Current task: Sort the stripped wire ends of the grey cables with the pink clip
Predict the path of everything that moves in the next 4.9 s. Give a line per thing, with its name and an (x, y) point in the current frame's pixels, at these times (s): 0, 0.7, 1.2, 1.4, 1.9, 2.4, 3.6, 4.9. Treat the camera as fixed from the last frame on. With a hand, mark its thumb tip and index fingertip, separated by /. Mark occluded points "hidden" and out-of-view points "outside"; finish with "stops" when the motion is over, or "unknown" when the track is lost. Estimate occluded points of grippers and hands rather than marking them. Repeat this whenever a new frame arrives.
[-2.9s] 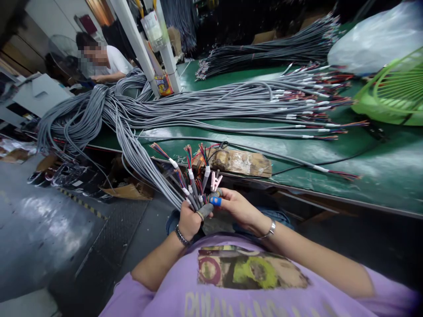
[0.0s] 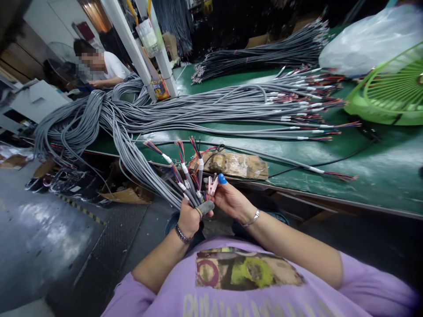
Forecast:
bunch of grey cables with stripped ends: (190, 191) (186, 196) (187, 201) (190, 203) (186, 210) (176, 207) (194, 206) (184, 201)
left hand: (213, 202)/(210, 204) (210, 207)/(206, 212) (208, 212)/(208, 209) (211, 216)/(210, 208) (206, 221)/(207, 216) (196, 211)/(197, 204) (214, 221)/(211, 224) (206, 212)/(203, 217)

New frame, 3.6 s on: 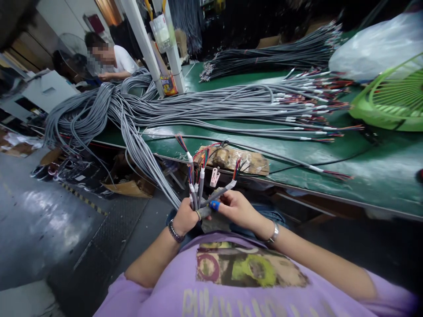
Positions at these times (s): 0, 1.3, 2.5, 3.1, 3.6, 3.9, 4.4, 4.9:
bunch of grey cables with stripped ends: (197, 195) (188, 191) (190, 189) (185, 188) (192, 182) (193, 182) (194, 182) (189, 186)
left hand: (215, 210)/(212, 213) (208, 201)/(204, 207) (209, 199)/(207, 207) (205, 198)/(202, 202) (213, 192)/(211, 199) (213, 192)/(211, 199) (215, 192)/(212, 199) (212, 197)/(208, 203)
right hand: (210, 205)/(212, 204) (208, 199)/(208, 200) (205, 194)/(208, 197) (220, 183)/(216, 191) (221, 169)/(214, 184) (223, 168)/(215, 184) (223, 165)/(212, 179) (220, 171)/(213, 178)

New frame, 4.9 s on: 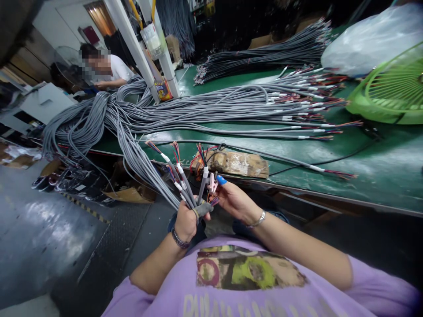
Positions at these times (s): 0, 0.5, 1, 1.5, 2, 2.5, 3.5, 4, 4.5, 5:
left hand: (211, 204)/(208, 210) (217, 198)/(212, 203) (212, 203)/(209, 209) (210, 201)/(209, 208) (211, 198)/(210, 207) (211, 207)/(209, 214) (212, 197)/(210, 205) (214, 199)/(210, 206) (210, 203)/(207, 209) (213, 199)/(210, 204)
right hand: (218, 176)/(212, 184) (219, 173)/(209, 183) (221, 172)/(211, 182) (221, 176)/(214, 187) (219, 172)/(212, 182) (212, 201)/(211, 204) (218, 174)/(212, 184) stops

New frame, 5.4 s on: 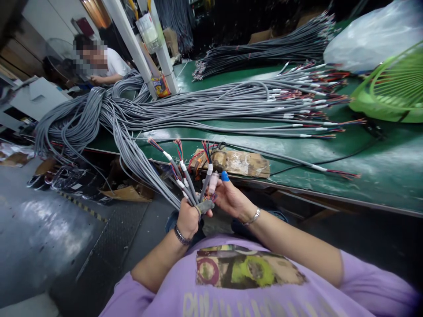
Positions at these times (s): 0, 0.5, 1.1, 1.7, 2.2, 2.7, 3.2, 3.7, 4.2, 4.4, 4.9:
bunch of grey cables with stripped ends: (188, 190) (195, 198) (186, 194) (187, 190) (190, 190) (185, 193) (188, 191) (186, 194) (188, 196) (189, 197) (194, 198)
left hand: (213, 200)/(209, 205) (215, 209)/(212, 214) (211, 203)/(208, 209) (214, 198)/(211, 205) (214, 199)/(210, 205) (210, 202)/(208, 210) (213, 199)/(211, 208) (210, 203)/(208, 212) (210, 204)/(208, 213) (209, 204)/(208, 214) (214, 207)/(211, 214)
right hand: (223, 171)/(211, 185) (211, 205)/(212, 205) (214, 199)/(217, 203) (220, 176)/(214, 188) (221, 171)/(209, 182) (217, 176)/(212, 184) (219, 174)/(211, 182) (223, 172)/(210, 183) (207, 202)/(209, 202) stops

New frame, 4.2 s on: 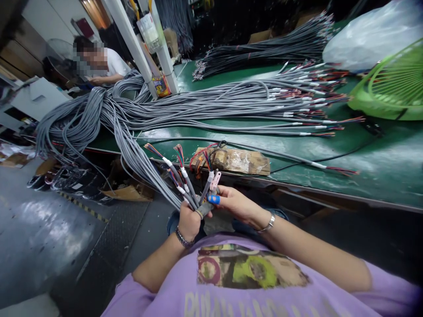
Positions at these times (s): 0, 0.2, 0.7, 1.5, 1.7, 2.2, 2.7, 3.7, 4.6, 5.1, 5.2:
left hand: (211, 202)/(209, 211) (211, 202)/(209, 212) (215, 205)/(212, 212) (210, 204)/(208, 210) (210, 205)/(208, 212) (210, 205)/(208, 211) (211, 205)/(208, 212) (207, 201)/(206, 207) (210, 196)/(210, 205) (212, 197)/(210, 203) (213, 195)/(210, 202)
right hand: (209, 200)/(210, 200) (208, 200)/(212, 201) (210, 200)/(213, 201) (212, 196)/(212, 198) (208, 203)/(214, 204) (208, 201)/(212, 202) (210, 204)/(214, 205) (220, 181)/(217, 189) (222, 168)/(210, 181) (217, 173)/(210, 180) (217, 173)/(209, 180)

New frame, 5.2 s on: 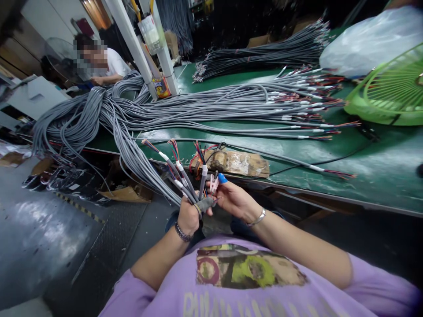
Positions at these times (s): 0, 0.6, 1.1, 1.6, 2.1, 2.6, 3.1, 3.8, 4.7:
bunch of grey cables with stripped ends: (187, 190) (190, 189) (189, 196) (191, 198) (184, 195) (190, 197) (195, 198) (182, 194) (189, 194)
left hand: (212, 197)/(210, 203) (215, 196)/(211, 203) (211, 206)/(209, 213) (211, 206)/(209, 215) (209, 207)/(206, 215) (210, 206)/(209, 211) (215, 209)/(212, 214) (206, 197)/(207, 206) (212, 200)/(212, 209)
right hand: (217, 174)/(209, 182) (220, 174)/(212, 183) (216, 194)/(216, 199) (211, 207)/(214, 207) (217, 189)/(219, 191) (210, 204)/(211, 202) (209, 202)/(211, 201) (219, 181)/(214, 190) (216, 198)/(213, 197)

